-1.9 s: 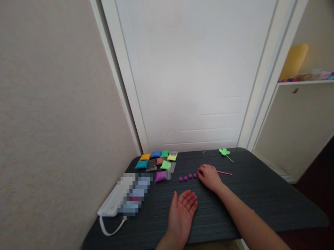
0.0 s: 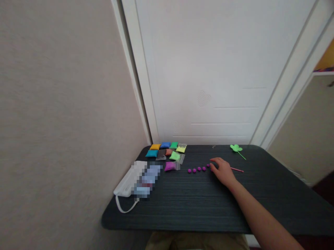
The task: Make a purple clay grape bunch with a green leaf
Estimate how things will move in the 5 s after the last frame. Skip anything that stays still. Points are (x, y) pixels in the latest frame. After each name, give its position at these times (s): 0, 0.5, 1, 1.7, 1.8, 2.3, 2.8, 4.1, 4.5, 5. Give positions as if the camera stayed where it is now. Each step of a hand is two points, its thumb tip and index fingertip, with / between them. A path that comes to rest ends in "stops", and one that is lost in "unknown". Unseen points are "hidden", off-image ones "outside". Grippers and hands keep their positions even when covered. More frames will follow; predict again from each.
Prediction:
bag of purple clay: (172, 166) (172, 166) (173, 165) (176, 164) (176, 165) (193, 192) (191, 196) (190, 191) (192, 191) (190, 195)
right hand: (212, 164)/(210, 161) (214, 163)/(212, 159) (215, 163)/(213, 159) (217, 161)/(215, 159) (215, 162)/(213, 160) (202, 196)/(198, 197) (200, 200)/(199, 205) (193, 206)/(192, 210) (194, 206)/(194, 212) (195, 202)/(196, 210)

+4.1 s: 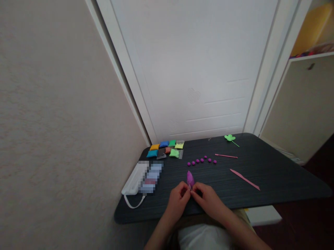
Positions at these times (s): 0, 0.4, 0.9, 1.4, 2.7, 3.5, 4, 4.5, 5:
bag of purple clay: (190, 181) (191, 180) (190, 184) (190, 183) (190, 192) (190, 189) (189, 188) (187, 190) (187, 191)
left hand: (190, 190)/(191, 194) (190, 190)/(192, 196) (185, 190)/(187, 196) (187, 195)/(189, 201) (194, 197)/(193, 188) (187, 189)/(187, 179) (189, 191)/(187, 182) (190, 193)/(187, 187) (189, 191)/(187, 184)
right hand: (193, 192)/(193, 196) (194, 192)/(195, 197) (195, 189)/(196, 196) (198, 188)/(200, 191) (196, 194)/(193, 188) (198, 192)/(192, 187) (194, 196)/(191, 190) (192, 195)/(191, 193) (192, 194)/(192, 195)

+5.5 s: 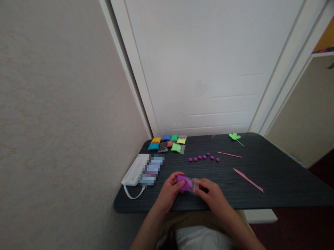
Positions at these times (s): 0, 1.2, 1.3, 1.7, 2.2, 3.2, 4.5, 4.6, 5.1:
lump of purple clay: hidden hidden hidden hidden (200, 187) (209, 182) hidden hidden hidden
left hand: (184, 182)/(184, 174) (189, 194)/(192, 184) stops
right hand: (194, 191)/(191, 184) (194, 192)/(191, 189) (194, 192)/(192, 190) (192, 189)/(191, 189) (201, 189)/(199, 189) (213, 180)/(207, 179) (200, 190)/(198, 191) stops

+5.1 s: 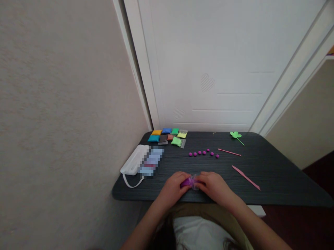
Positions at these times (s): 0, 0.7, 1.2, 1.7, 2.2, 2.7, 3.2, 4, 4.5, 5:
bag of purple clay: (188, 182) (190, 182) (190, 181) (188, 176) (183, 175) (179, 174) (192, 192) (196, 191) (194, 191) (196, 194)
lump of purple clay: hidden (222, 173) (223, 175) (223, 175) (217, 177) (210, 179) stops
left hand: (189, 187)/(192, 178) (191, 186)/(193, 177) (191, 186)/(193, 177) (189, 182)/(190, 173) (187, 178)/(186, 171) (176, 168)/(184, 171) (198, 203)/(198, 184) (190, 201)/(197, 177) (200, 202)/(195, 189) (203, 205)/(201, 195)
right hand: (196, 183)/(197, 185) (219, 167)/(221, 168) (217, 165)/(218, 165) (217, 166)/(216, 161) (213, 169)/(209, 166) (203, 175)/(200, 167) (207, 193)/(206, 185) (208, 196)/(211, 199) (213, 196)/(213, 199) (215, 200)/(207, 188)

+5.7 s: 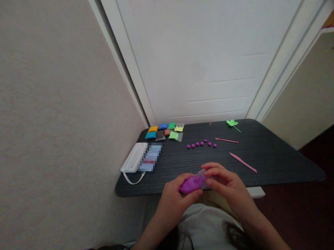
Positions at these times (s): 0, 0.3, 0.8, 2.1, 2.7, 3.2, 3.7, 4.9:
bag of purple clay: (193, 183) (194, 183) (194, 184) (192, 186) (192, 190) (190, 184) (189, 183) (191, 186)
left hand: (201, 192)/(197, 180) (201, 192)/(197, 179) (201, 192)/(197, 179) (201, 195)/(199, 185) (197, 192)/(200, 187) (198, 191)/(195, 179) (197, 187)/(193, 178) (199, 192)/(196, 180)
right hand: (206, 182)/(203, 179) (206, 180)/(206, 181) (208, 181)/(206, 181) (208, 193)/(199, 187) (206, 200)/(194, 194) (205, 192)/(195, 182) (207, 187)/(203, 188) (203, 181)/(201, 185)

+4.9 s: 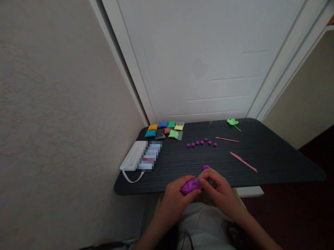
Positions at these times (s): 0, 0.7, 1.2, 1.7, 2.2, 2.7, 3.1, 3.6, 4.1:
bag of purple clay: (191, 185) (189, 183) (187, 181) (189, 184) (192, 189) (192, 187) (183, 182) (175, 146) (175, 144)
left hand: (199, 191)/(196, 179) (196, 188)/(193, 178) (194, 185)/(190, 176) (187, 181)/(188, 177) (193, 185)/(195, 186) (191, 184)/(195, 185) (179, 172)/(181, 173) (171, 142)/(170, 142) (170, 145)/(166, 139)
right hand: (203, 181)/(201, 184) (202, 181)/(199, 183) (201, 181)/(198, 183) (202, 183)/(201, 186) (198, 186)/(197, 188) (201, 182)/(199, 186) (210, 169)/(207, 165) (209, 167)/(203, 163) (209, 168)/(206, 163)

